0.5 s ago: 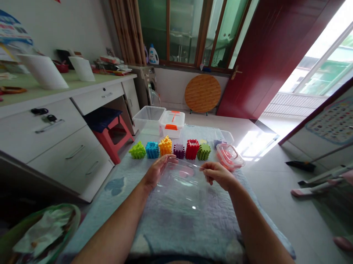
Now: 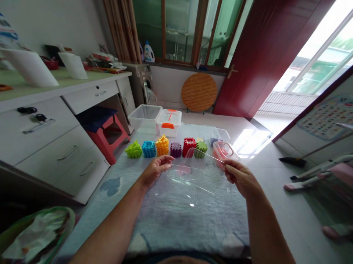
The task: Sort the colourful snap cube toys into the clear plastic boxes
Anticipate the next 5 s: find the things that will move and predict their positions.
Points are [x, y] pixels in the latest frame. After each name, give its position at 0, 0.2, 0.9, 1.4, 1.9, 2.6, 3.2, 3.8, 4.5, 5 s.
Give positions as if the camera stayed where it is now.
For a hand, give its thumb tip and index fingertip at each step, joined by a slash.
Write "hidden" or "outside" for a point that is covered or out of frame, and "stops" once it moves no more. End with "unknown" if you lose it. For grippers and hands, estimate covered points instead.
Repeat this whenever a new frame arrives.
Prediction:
clear thin plastic lid: [207, 173] [225, 182] [221, 188] stops
stack of green square snap tiles: [201, 147] [201, 147] [201, 147] [201, 147] [198, 147] [199, 147] [187, 169] [184, 183] [184, 184] [190, 183]
right hand: [224, 165]/[222, 164] [244, 174]/[240, 171] [237, 173]/[234, 171] [203, 155]/[198, 139] [201, 154]/[198, 147] [202, 153]/[200, 146] [190, 178]/[184, 164] [189, 188]/[185, 178] [187, 192]/[183, 180] [189, 189]/[184, 176]

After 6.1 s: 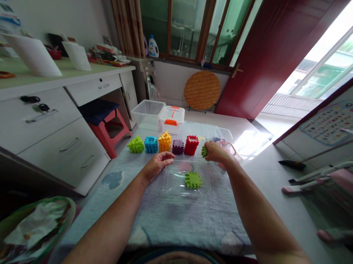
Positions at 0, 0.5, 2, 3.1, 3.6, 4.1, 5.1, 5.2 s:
clear thin plastic lid: [220, 185] [220, 185] [220, 185] [220, 185] [222, 190] [225, 185] [185, 174] [181, 173]
stack of green square snap tiles: [205, 151] [174, 180] stops
left hand: [174, 161]/[175, 158] [175, 163]/[176, 159] [176, 163]/[176, 159] [171, 158]/[169, 154] [171, 157]/[169, 154] [171, 157]/[170, 154] [169, 163]/[165, 158] [168, 163]/[166, 158]
right hand: [209, 158]/[206, 151] [177, 188]/[173, 176] [221, 181]/[218, 171] [238, 182]/[238, 178] [239, 187]/[237, 181] [246, 183]/[243, 176] unknown

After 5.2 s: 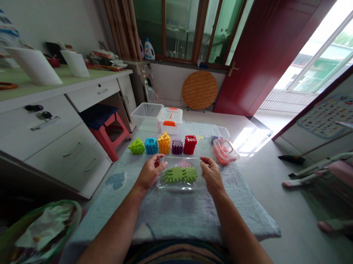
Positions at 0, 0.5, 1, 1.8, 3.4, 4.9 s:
clear shallow plastic container: [179, 177] [180, 178] [178, 177] [181, 186] [195, 124] [196, 128]
clear thin plastic lid: [181, 172] [180, 175] [178, 174] [181, 183] [195, 118] [195, 123]
stack of green square snap tiles: [189, 175] [189, 175] [189, 175] [191, 188] [194, 123] hidden
stack of green square snap tiles: [173, 175] [173, 175] [173, 175] [175, 180] [195, 129] [197, 136]
right hand: [200, 162]/[201, 159] [200, 161]/[199, 161] [190, 163]/[187, 165] [190, 171]/[192, 170] [200, 119]/[200, 120] [183, 130]/[183, 129]

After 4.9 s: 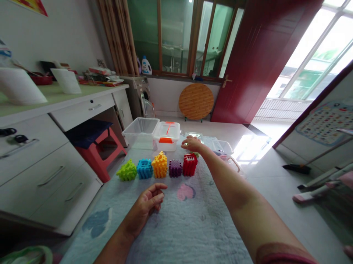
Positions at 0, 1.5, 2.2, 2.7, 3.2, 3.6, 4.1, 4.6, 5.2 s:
plastic box with orange latches: [166, 141] [166, 141] [166, 141] [171, 132] [201, 162] [201, 237] [191, 230] [188, 228] [182, 232]
lid with orange handle: [167, 130] [167, 130] [167, 130] [171, 119] [203, 144] [201, 219] [191, 215] [188, 214] [182, 216]
left hand: [164, 194]/[166, 188] [165, 195]/[167, 188] [163, 194]/[166, 188] [163, 194]/[166, 188] [158, 191]/[160, 185] [149, 194]/[156, 191] [160, 202]/[157, 187] [164, 203]/[159, 185] [147, 206]/[152, 188]
right hand: [181, 146]/[181, 145] [177, 138]/[177, 136] [166, 130]/[166, 126] [176, 121]/[176, 115] [212, 137]/[211, 136] [211, 205]/[206, 208] [224, 194]/[217, 189] [217, 201]/[214, 193] [215, 202]/[205, 197]

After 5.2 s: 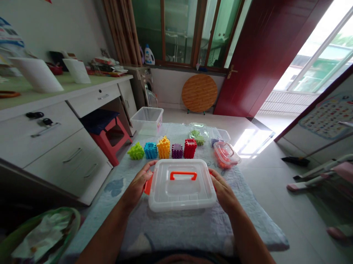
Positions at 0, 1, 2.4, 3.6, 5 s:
plastic box with orange latches: [181, 195] [178, 186] [174, 186] [174, 186] [178, 187]
lid with orange handle: [182, 183] [234, 176] [226, 195] [224, 191] [224, 191]
left hand: [154, 173]/[158, 163] [150, 174]/[153, 166] [152, 169]/[155, 160] [152, 170]/[156, 163] [181, 148]/[183, 138]
right hand: [209, 174]/[201, 172] [250, 172]/[246, 169] [231, 186]/[225, 187] [223, 175]/[219, 169] [217, 173]/[217, 177]

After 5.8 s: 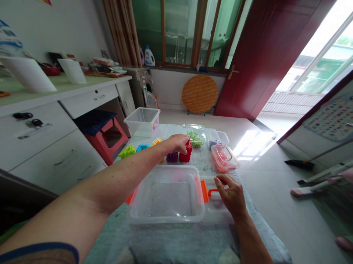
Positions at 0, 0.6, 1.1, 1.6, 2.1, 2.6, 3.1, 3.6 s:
stack of red snap tiles: [188, 147] [187, 142] [184, 194] [184, 196] [185, 207] stops
left hand: [183, 153]/[187, 147] [185, 150]/[188, 141] [180, 203]/[183, 193] [182, 206]/[183, 193] [181, 208]/[181, 207] [178, 204]/[183, 202] [182, 194]/[188, 188] [183, 159]/[188, 151]

